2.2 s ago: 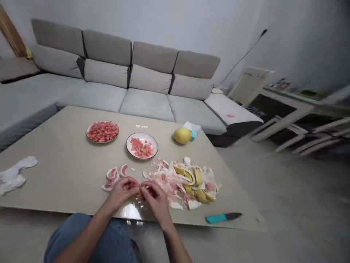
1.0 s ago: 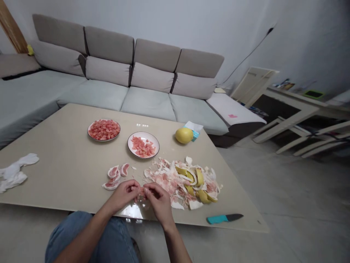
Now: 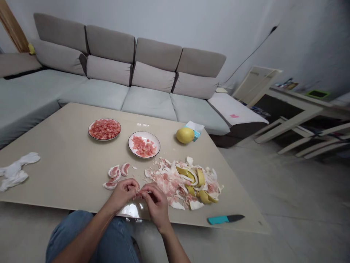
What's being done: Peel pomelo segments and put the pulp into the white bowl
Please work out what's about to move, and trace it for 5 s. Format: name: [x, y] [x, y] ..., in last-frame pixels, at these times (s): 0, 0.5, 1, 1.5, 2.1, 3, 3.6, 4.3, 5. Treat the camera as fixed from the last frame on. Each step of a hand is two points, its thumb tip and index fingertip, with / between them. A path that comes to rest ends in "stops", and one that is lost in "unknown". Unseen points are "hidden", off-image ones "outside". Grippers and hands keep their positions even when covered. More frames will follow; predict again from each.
left hand: [141, 189]/[138, 192] [141, 188]/[139, 190] [143, 192]/[141, 193] [143, 196]/[141, 197] stops

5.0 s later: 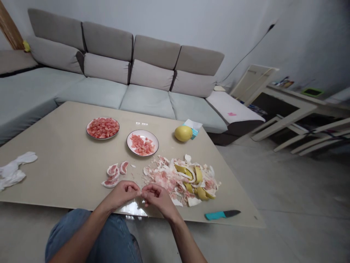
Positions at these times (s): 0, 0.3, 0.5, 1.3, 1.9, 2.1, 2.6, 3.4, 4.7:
pink pomelo segment: [139, 193] [138, 193] [139, 190] [138, 188] [136, 181] [135, 180] [133, 177] [135, 183] [140, 190]
left hand: [142, 192]/[140, 196] [142, 193]/[141, 196] [141, 189]/[138, 195] [142, 185]/[140, 187] [138, 179]/[137, 181] [136, 177]/[135, 179] [134, 175]/[134, 177] [139, 181]/[138, 186] [142, 189]/[144, 189]
right hand: [142, 194]/[142, 193] [146, 188]/[146, 188] [149, 190]/[147, 186] [143, 193]/[141, 186] [152, 165]/[149, 165] [150, 141]/[147, 141] [144, 159]/[143, 154] [145, 180]/[140, 182] [144, 193]/[144, 194]

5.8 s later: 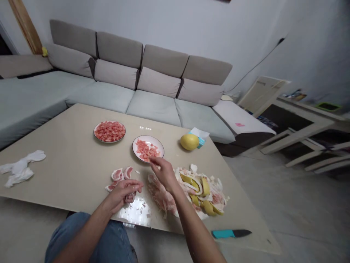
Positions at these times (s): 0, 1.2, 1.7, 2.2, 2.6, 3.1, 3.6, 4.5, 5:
pink pomelo segment: [139, 188] [143, 195] [142, 192] [132, 184] [133, 181] [143, 187] [143, 196] [144, 198] [146, 197]
left hand: [141, 186]/[143, 186] [144, 191]/[147, 193] [145, 190]/[146, 194] [134, 173]/[139, 179] [137, 181]/[137, 174] [143, 191]/[145, 181] [144, 198]/[145, 188] [142, 198]/[146, 189] [147, 203]/[150, 192]
right hand: [151, 164]/[148, 159] [159, 188]/[159, 195] [147, 198]/[142, 188] [148, 166]/[146, 167] [154, 167]/[151, 167] [144, 193]/[144, 190] [148, 198]/[147, 204] [151, 200]/[151, 203] [148, 202]/[146, 204]

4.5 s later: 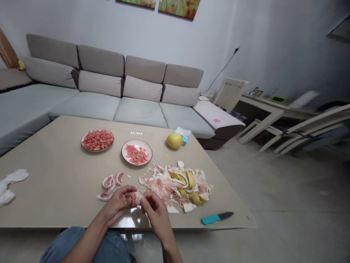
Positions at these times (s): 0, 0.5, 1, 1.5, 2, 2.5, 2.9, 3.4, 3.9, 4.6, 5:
pink pomelo segment: [135, 199] [136, 198] [135, 201] [132, 207] [133, 209] [133, 201] [136, 196] [137, 197] [137, 194] [128, 196] [129, 197]
left hand: [132, 199]/[136, 191] [138, 202]/[140, 193] [138, 200]/[136, 204] [134, 205]/[134, 210] [129, 200]/[134, 210] [130, 190]/[133, 196] [130, 189]/[137, 191] [138, 195]/[140, 192] [133, 190]/[136, 186] [126, 185]/[127, 180] [130, 188]/[130, 186]
right hand: [141, 199]/[141, 203] [139, 201]/[137, 204] [138, 206]/[137, 206] [134, 212]/[129, 227] [136, 208]/[132, 226] [139, 199]/[139, 214] [142, 198]/[141, 211] [143, 198]/[143, 195] [144, 190]/[141, 191] [130, 196]/[128, 194] [134, 191]/[133, 186]

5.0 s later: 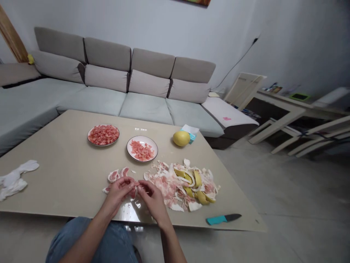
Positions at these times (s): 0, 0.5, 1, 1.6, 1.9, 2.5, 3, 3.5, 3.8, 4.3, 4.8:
pink pomelo pulp chunk: [136, 186] [139, 188] [138, 171] [149, 156] [151, 159] [147, 158] [149, 159] [148, 158] [147, 158] [141, 150] hidden
left hand: [135, 183]/[135, 181] [137, 187]/[137, 184] [142, 169]/[140, 166] [150, 155]/[149, 153] [152, 160]/[151, 158] [151, 159]/[148, 157] [149, 160]/[149, 158] [147, 158]/[145, 157] [148, 159]/[146, 157] [147, 150]/[145, 147] [138, 182]/[138, 184]
right hand: [139, 187]/[138, 182] [144, 186]/[140, 188] [159, 179]/[155, 179] [151, 155]/[148, 156] [152, 158]/[150, 159] [153, 155]/[151, 152] [150, 159]/[149, 159] [151, 157]/[151, 161] [155, 156]/[153, 155] [156, 158]/[153, 157] [156, 159]/[152, 156]

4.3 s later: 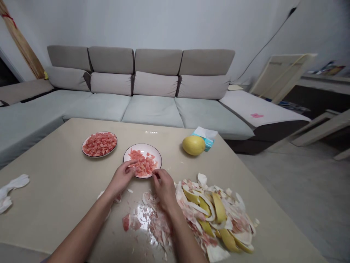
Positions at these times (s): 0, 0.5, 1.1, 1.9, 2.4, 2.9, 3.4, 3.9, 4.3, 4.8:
pink pomelo segment: [129, 222] [129, 222] [130, 215] [129, 199] [130, 202] [127, 200] [129, 202] stops
left hand: [140, 166]/[140, 161] [127, 211]/[129, 214] [131, 220]/[133, 214] [129, 201]/[128, 196] [129, 200]/[130, 201] [128, 199]/[129, 197] [127, 199]/[129, 197] stops
right hand: [155, 175]/[151, 173] [155, 177]/[149, 172] [132, 201]/[130, 203] [131, 196]/[129, 199] [129, 199]/[130, 206] [129, 203]/[130, 185] [130, 197]/[129, 197] [128, 197]/[128, 192] [128, 194]/[129, 196] [128, 194]/[129, 194]

